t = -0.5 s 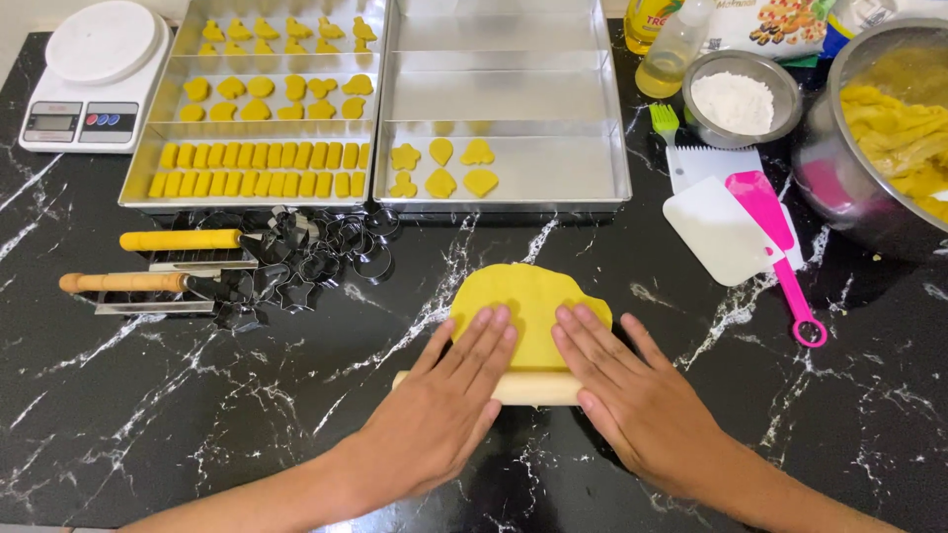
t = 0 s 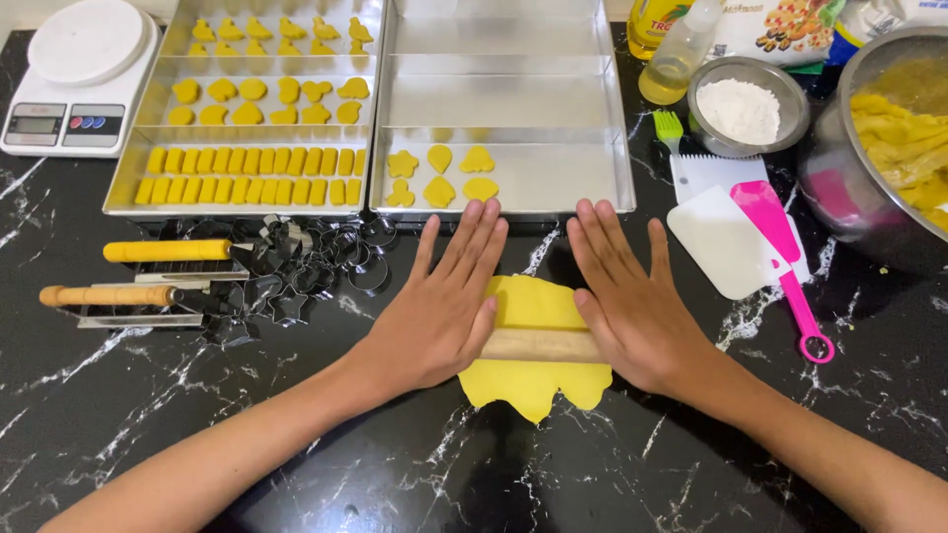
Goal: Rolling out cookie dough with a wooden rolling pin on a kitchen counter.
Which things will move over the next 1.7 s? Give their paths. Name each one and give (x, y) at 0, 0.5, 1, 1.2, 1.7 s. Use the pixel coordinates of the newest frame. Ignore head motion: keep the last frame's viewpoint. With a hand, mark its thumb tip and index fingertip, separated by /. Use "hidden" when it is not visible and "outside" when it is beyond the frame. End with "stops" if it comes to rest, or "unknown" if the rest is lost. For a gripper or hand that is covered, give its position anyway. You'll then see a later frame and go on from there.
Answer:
wooden rolling pin: (539, 345) (541, 331) (540, 317) (537, 300) (538, 284)
left hand: (490, 299)/(493, 222) (493, 277)/(485, 207) (503, 281)/(496, 201) (498, 252)/(490, 171) (495, 215)/(482, 141)
right hand: (582, 294)/(578, 219) (591, 270)/(592, 202) (573, 267)/(577, 188) (575, 239)/(575, 159) (578, 205)/(573, 140)

